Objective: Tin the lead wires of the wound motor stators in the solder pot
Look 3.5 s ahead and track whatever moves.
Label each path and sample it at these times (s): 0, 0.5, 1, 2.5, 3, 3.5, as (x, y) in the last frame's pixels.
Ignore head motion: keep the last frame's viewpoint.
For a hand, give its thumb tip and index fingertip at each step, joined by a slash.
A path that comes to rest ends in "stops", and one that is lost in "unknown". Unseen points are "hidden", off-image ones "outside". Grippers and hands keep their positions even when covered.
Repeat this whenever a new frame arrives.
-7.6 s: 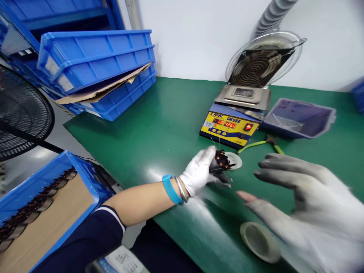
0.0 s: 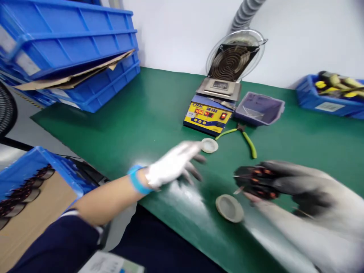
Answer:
black stator with copper windings: hidden (197, 150) (201, 157) (223, 153) (224, 146) hidden
left hand: (194, 145)/(197, 153) (186, 133)/(204, 146) (200, 140)/(212, 159) (209, 160)/(205, 165) (194, 135)/(191, 142) (197, 137)/(193, 143)

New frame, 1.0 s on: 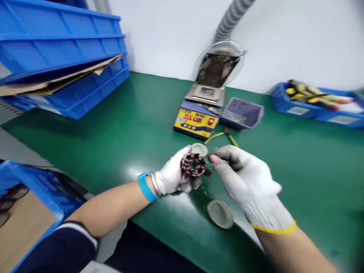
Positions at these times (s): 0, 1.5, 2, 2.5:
black stator with copper windings: (193, 165) (214, 160) (214, 151) hidden
left hand: (191, 147)/(204, 167) (201, 167)/(197, 172) (186, 142)/(183, 148) (188, 143)/(184, 149)
right hand: (212, 156)/(211, 158) (208, 165)/(208, 142) (206, 155)/(213, 145) unknown

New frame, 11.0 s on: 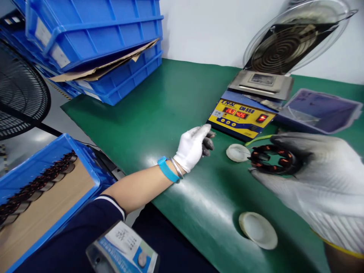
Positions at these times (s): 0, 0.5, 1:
left hand: (211, 123)/(212, 138) (220, 134)/(218, 142) (221, 135)/(218, 143)

